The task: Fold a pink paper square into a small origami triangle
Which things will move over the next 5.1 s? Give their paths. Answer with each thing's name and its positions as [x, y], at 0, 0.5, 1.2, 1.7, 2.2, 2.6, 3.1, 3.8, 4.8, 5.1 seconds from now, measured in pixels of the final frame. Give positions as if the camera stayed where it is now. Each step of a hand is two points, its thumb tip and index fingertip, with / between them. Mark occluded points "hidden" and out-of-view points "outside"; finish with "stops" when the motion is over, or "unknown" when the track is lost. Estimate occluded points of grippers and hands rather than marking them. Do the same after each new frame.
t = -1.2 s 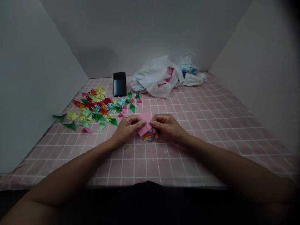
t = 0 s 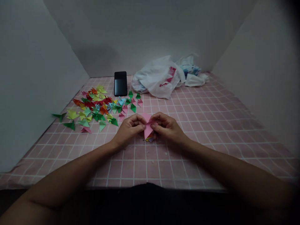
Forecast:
left hand: [148, 127]/[145, 124] [147, 125]/[145, 123] [147, 126]/[145, 123] [147, 124]/[146, 120] [146, 124]/[141, 121] [145, 124]/[147, 124] [146, 125]/[149, 123] [146, 125]/[147, 122] [146, 122]/[142, 118] [145, 123]/[143, 120]
right hand: [150, 126]/[151, 122] [151, 125]/[151, 122] [151, 127]/[152, 127] [151, 129]/[152, 130] [152, 128]/[153, 123] [153, 126]/[153, 121] [153, 125]/[153, 122] [154, 125]/[154, 124] [154, 123]/[152, 121] [149, 124]/[151, 127]

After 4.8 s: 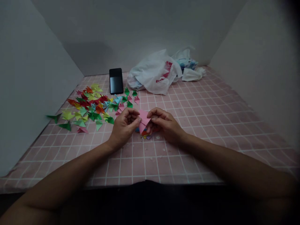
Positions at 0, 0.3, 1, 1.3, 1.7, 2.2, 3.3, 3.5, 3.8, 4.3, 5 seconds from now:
left hand: [142, 119]/[138, 115] [142, 120]/[139, 118] [144, 121]/[141, 126] [143, 121]/[140, 127] [141, 117]/[137, 124] [140, 114]/[142, 123] [144, 120]/[142, 122] [142, 120]/[140, 123] stops
right hand: [150, 120]/[149, 118] [145, 121]/[147, 124] [145, 121]/[148, 125] [145, 124]/[147, 127] [149, 114]/[151, 120] [147, 120]/[150, 123] [146, 119]/[150, 125] [146, 122]/[146, 119] [147, 123]/[145, 123] [146, 126]/[144, 124] [146, 126]/[144, 123]

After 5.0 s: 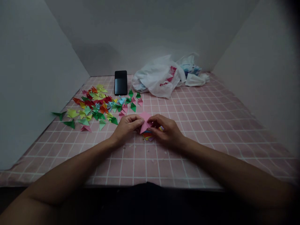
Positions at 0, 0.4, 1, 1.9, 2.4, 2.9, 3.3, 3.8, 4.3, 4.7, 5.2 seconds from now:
right hand: [149, 128]/[147, 125] [151, 125]/[149, 126] [150, 127]/[149, 129] [152, 127]/[147, 129] [154, 124]/[151, 119] [150, 120]/[150, 125] [150, 122]/[151, 125] [148, 124]/[150, 127] [150, 122]/[153, 126] [150, 123]/[153, 127] [149, 123]/[153, 129]

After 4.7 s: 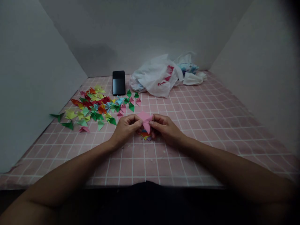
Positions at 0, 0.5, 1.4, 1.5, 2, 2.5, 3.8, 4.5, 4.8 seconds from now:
left hand: [144, 120]/[142, 126] [148, 122]/[143, 127] [148, 123]/[143, 127] [148, 123]/[142, 127] [148, 123]/[143, 127] [150, 130]/[143, 132] [146, 122]/[143, 126] stops

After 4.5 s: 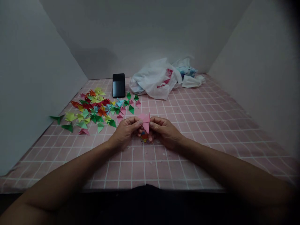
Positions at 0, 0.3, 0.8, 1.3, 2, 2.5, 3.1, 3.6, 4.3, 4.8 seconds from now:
right hand: [148, 123]/[146, 127] [150, 120]/[147, 128] [150, 119]/[147, 128] [149, 122]/[148, 127] [147, 123]/[149, 128] [147, 125]/[150, 130] stops

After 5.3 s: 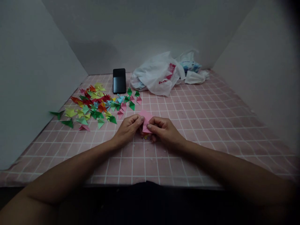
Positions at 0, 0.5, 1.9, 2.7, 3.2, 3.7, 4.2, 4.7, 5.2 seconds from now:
left hand: [146, 117]/[143, 127] [150, 123]/[145, 127] [145, 118]/[142, 121] [146, 119]/[143, 123] [148, 122]/[145, 124] [154, 133]/[149, 125] [145, 131]/[147, 131] [147, 133]/[147, 136] [148, 121]/[147, 127]
right hand: [146, 126]/[150, 130] [150, 120]/[154, 125] [148, 122]/[149, 126] [147, 123]/[149, 127] [148, 125]/[149, 124] [153, 126]/[155, 129] [155, 128]/[153, 128] [158, 127]/[155, 127] [154, 128]/[148, 131]

